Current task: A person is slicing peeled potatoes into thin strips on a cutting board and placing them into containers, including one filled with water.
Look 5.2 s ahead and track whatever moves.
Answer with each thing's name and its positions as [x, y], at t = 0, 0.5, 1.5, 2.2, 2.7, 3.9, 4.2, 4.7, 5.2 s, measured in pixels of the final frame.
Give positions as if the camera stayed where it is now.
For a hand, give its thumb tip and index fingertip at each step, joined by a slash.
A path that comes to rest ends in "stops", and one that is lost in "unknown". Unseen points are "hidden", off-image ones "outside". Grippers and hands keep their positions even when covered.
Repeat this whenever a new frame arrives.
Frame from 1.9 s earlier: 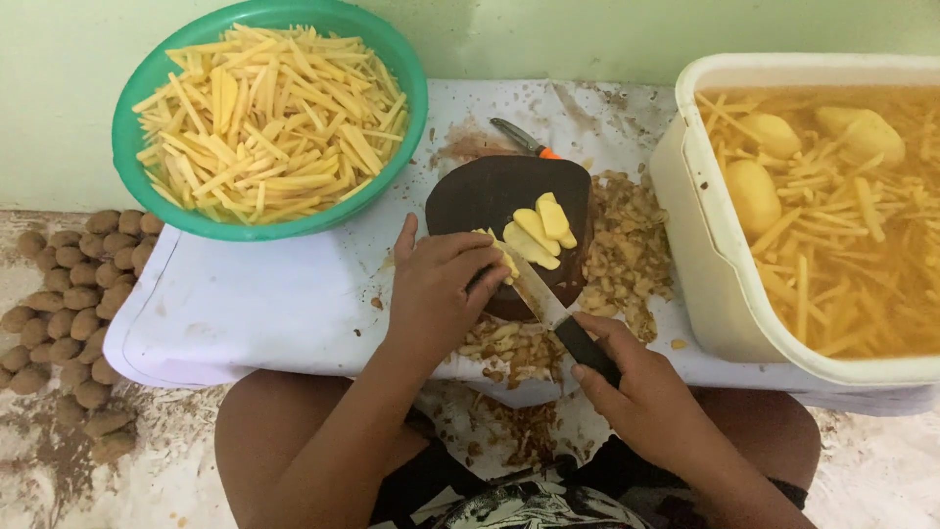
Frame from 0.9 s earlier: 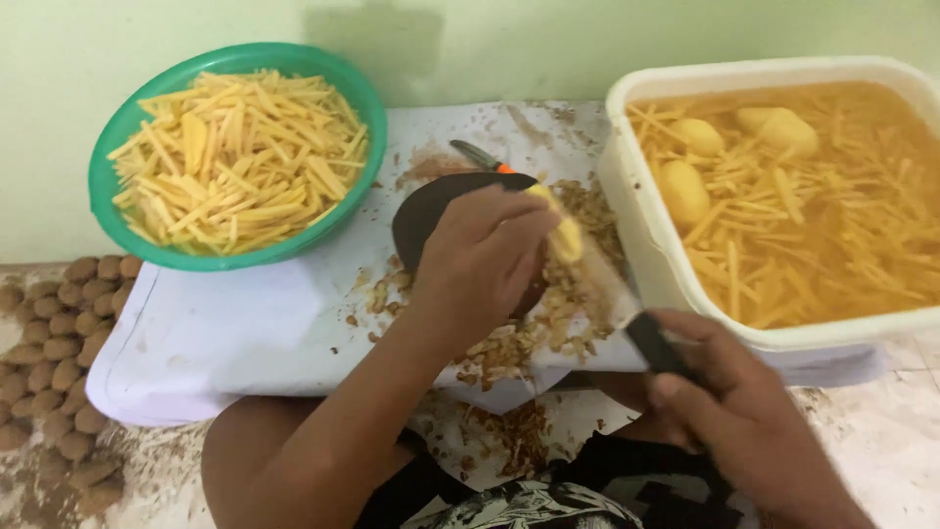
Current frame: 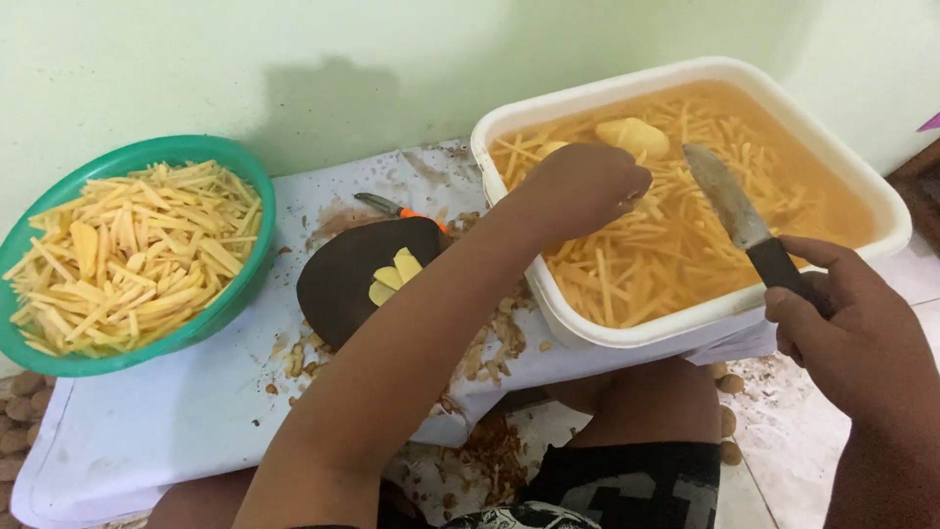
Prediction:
black-handled kitchen knife: [755, 238] [752, 236] [653, 266] [458, 339] [418, 346] [411, 342] [411, 344] [409, 329] [400, 338]
potato slice: [382, 294] [382, 294] [398, 307] [365, 316] [362, 321] [353, 323] stops
potato slice: [389, 276] [389, 276] [398, 283] [392, 299] stops
left hand: [615, 197]/[611, 204] [598, 194]/[653, 187] [394, 294]/[401, 249] [351, 312]/[357, 309] [369, 334]/[358, 317] [371, 340]/[347, 301] [373, 338]/[350, 321] [370, 336]/[350, 325] [353, 334]/[345, 340]
right hand: [772, 296]/[776, 245] [767, 298]/[776, 246] [667, 343]/[690, 273] [496, 398]/[478, 348] [450, 405]/[433, 355] [460, 412]/[424, 351] [462, 412]/[426, 355] [456, 401]/[424, 336] [446, 404]/[415, 342]

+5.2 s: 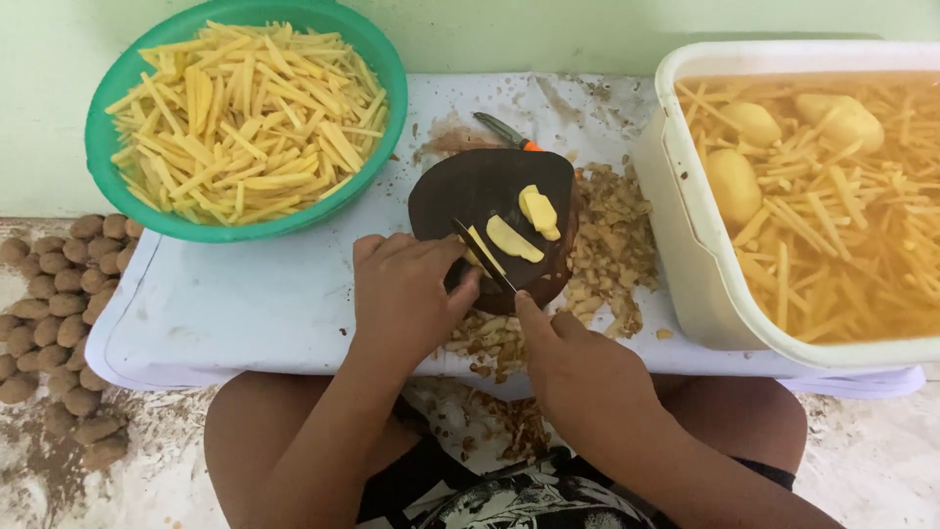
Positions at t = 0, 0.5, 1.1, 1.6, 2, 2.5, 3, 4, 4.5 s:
black-handled kitchen knife: [508, 284] [523, 297] [560, 286] [579, 297] [588, 308] [609, 318] [631, 322] outside outside
potato slice: [476, 254] [474, 250] [482, 252] [486, 250] [483, 251] [485, 256] [484, 254] [817, 229] hidden
left hand: [468, 267]/[459, 272] [471, 267]/[462, 253] [472, 266]/[477, 231] [457, 267]/[455, 273] [443, 300]/[467, 283] [465, 250]/[491, 242] [457, 253]/[457, 258] [776, 221]/[782, 205] [558, 205]/[566, 210]
right hand: [544, 365]/[524, 293] [561, 370]/[543, 299] [586, 350]/[578, 290] [610, 365]/[603, 306] [623, 373]/[616, 314] [643, 387]/[637, 320] [670, 396]/[666, 325] outside outside

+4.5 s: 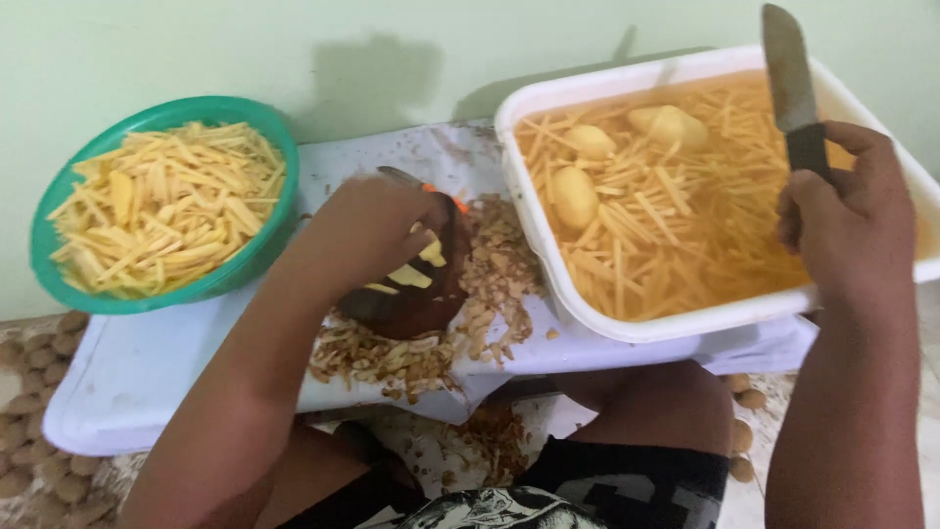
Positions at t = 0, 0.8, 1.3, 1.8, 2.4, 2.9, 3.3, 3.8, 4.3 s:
black-handled kitchen knife: [801, 122] [804, 128] [792, 125] [811, 118] [419, 285] [417, 284] [414, 284] [415, 285] [412, 298]
potato slice: [410, 276] [408, 274] [407, 272] [388, 288] [391, 270] stops
left hand: [419, 233]/[432, 236] [554, 193]/[606, 182] [390, 275]/[407, 260] [368, 272]/[391, 285] [386, 291]/[375, 275] [383, 294]/[370, 247] [385, 294]/[370, 246] [384, 293]/[370, 246] [383, 297]/[363, 243]
right hand: [799, 188]/[819, 134] [804, 191]/[822, 140] [801, 185]/[817, 136] [810, 183]/[833, 129] [442, 323]/[435, 277] [438, 315]/[434, 280] [442, 325]/[431, 283] [452, 327]/[436, 281] [460, 335]/[429, 297]

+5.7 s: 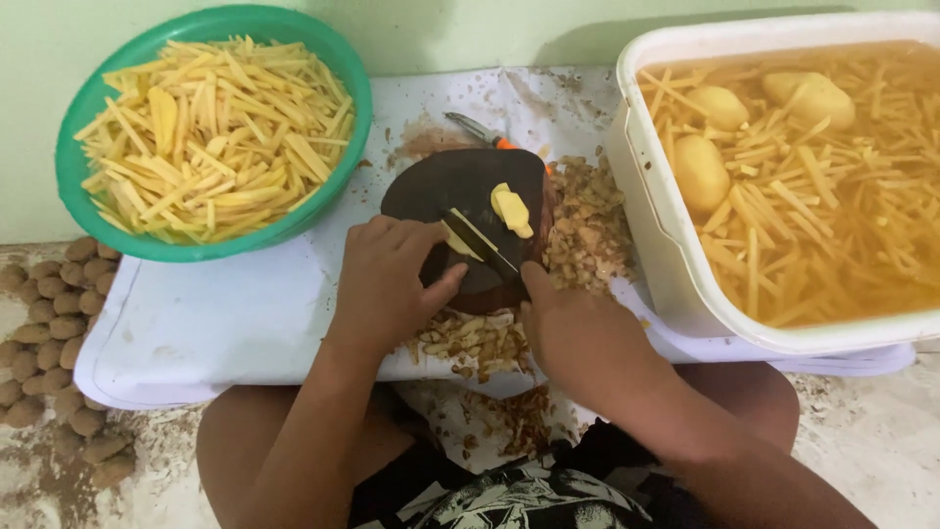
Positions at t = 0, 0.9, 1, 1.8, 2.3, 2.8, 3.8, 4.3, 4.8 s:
black-handled kitchen knife: [505, 267] [500, 268] [507, 275] [528, 282] [518, 285] [524, 290] [902, 220] [935, 264] [935, 251]
left hand: [465, 265]/[447, 231] [462, 265]/[449, 224] [463, 268]/[449, 238] [457, 265]/[450, 253] [457, 266]/[453, 252] [466, 276]/[468, 258] [486, 247]/[494, 220] [492, 216]/[527, 204] [506, 210]/[522, 203]
right hand: [525, 308]/[533, 291] [530, 320]/[525, 284] [528, 310]/[531, 289] [550, 301]/[544, 283] [541, 306]/[531, 299] [554, 312]/[533, 299] [929, 278]/[917, 225] outside outside

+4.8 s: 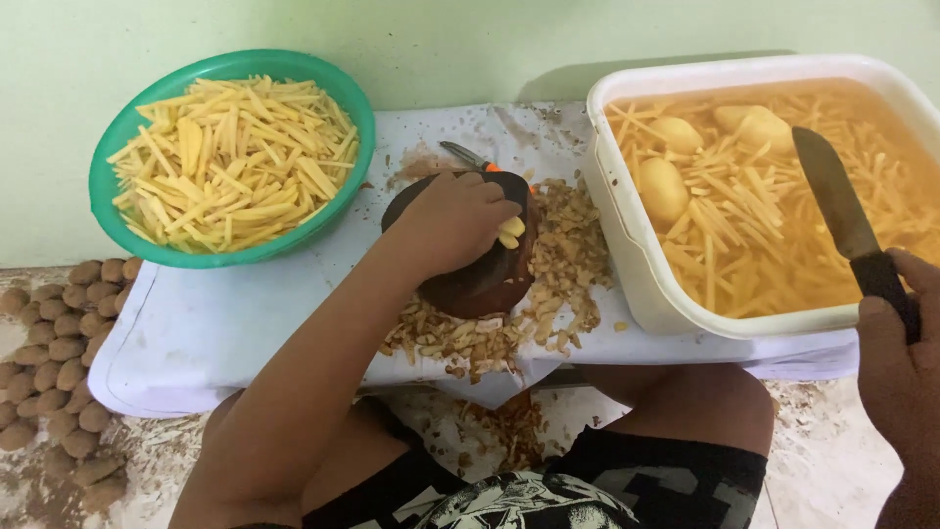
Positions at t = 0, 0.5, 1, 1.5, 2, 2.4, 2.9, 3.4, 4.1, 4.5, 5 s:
black-handled kitchen knife: [862, 250] [725, 276] [527, 287] [501, 284] [491, 274] [487, 274] [485, 278] stops
potato slice: [510, 228] [484, 219] [432, 244] [447, 246] stops
left hand: [494, 223]/[509, 218] [460, 233]/[483, 207] [445, 257]/[437, 238] [443, 260]/[440, 242] [449, 258]/[439, 229] [450, 260]/[446, 227] [448, 261]/[439, 222] [448, 260]/[443, 228] [445, 260]/[443, 229] [445, 258]/[435, 239] [446, 261]/[429, 222]
right hand: [879, 302]/[890, 257] [747, 342]/[762, 281] [556, 339]/[542, 285] [519, 335]/[514, 279] [521, 336]/[505, 279] [522, 334]/[500, 280] [532, 350]/[500, 290] [516, 337]/[499, 284] [521, 348]/[489, 292] [505, 324]/[497, 277] [513, 341]/[494, 283]

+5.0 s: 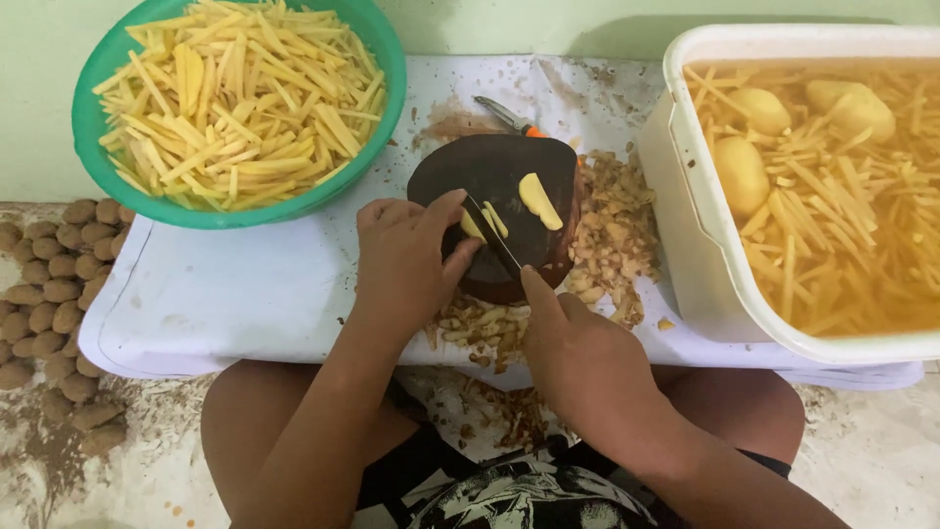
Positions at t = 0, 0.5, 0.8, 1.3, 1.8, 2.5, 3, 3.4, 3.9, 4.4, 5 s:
black-handled kitchen knife: [514, 262] [509, 265] [519, 266] [516, 266] [510, 267] [561, 271] [537, 291] [545, 284] [679, 293] [921, 296] outside
potato slice: [479, 222] [483, 224] [474, 223] [482, 225] [483, 227] [487, 225] [501, 227] [498, 214] [624, 193] hidden hidden
left hand: [476, 241]/[462, 196] [475, 241]/[466, 198] [475, 238]/[463, 203] [467, 243]/[459, 200] [464, 241]/[463, 206] [478, 241]/[470, 230] [486, 238]/[485, 225] [471, 228]/[472, 211] [489, 226]/[502, 245] [639, 177]/[644, 196] [767, 298]/[845, 265]
right hand: [545, 337]/[530, 272] [547, 339]/[521, 274] [548, 323]/[538, 270] [539, 334]/[532, 273] [546, 335]/[521, 281] [587, 322]/[583, 281] [568, 330]/[555, 290] [579, 328]/[564, 288] [715, 361]/[698, 300] outside outside

